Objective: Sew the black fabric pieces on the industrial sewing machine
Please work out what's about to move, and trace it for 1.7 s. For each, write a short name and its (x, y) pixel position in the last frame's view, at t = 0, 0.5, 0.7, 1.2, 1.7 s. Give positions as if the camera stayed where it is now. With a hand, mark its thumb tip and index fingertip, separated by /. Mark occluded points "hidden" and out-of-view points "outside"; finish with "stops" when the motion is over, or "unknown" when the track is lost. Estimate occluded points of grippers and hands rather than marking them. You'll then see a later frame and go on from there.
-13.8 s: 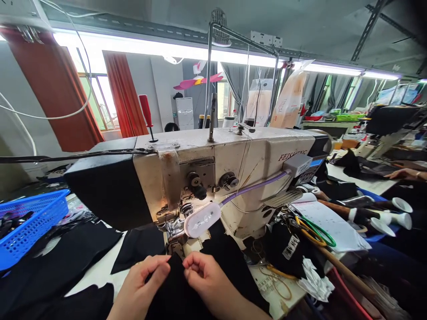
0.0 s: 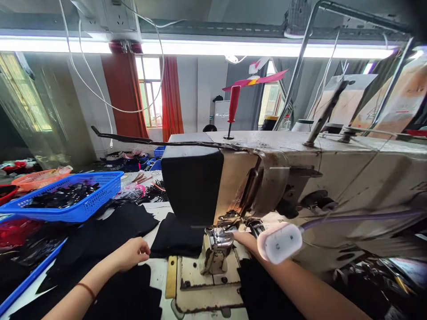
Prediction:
black fabric piece: (123, 293) (118, 310) (140, 315) outside (210, 315)
black fabric piece: (264, 293) (264, 293) (264, 293) outside outside
left hand: (150, 255)/(147, 253) (99, 300)/(115, 289) unknown

